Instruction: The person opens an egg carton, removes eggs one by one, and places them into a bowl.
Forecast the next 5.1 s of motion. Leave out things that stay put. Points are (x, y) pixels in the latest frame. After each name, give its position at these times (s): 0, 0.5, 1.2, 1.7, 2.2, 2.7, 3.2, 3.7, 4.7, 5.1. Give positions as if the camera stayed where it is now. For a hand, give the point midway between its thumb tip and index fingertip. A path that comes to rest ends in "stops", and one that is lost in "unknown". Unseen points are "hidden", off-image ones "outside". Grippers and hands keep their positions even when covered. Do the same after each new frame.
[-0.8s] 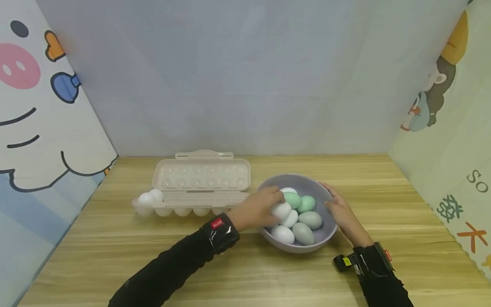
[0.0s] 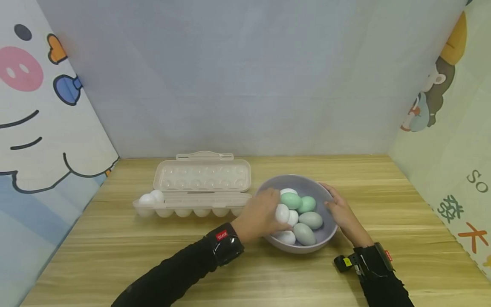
white egg: (147, 201) hidden hidden (188, 173) (290, 202) (303, 219) stops
white egg: (157, 198) (157, 198) (157, 198) (157, 198) (157, 198) (157, 198) (157, 198) (157, 197) (157, 195) (164, 176)
left hand: (278, 210) (192, 172) (153, 197) (188, 177) (285, 198) (302, 212) (299, 213) (213, 173) (160, 193) (171, 175)

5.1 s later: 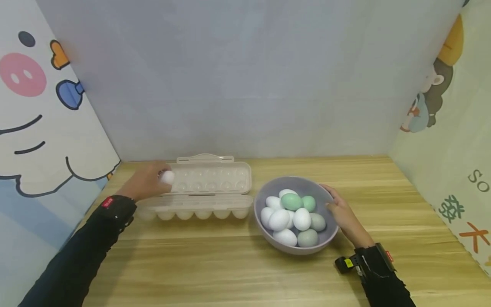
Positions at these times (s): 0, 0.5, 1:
white egg: (166, 178) (229, 174) (273, 189)
left hand: (173, 178) (230, 176) (271, 189)

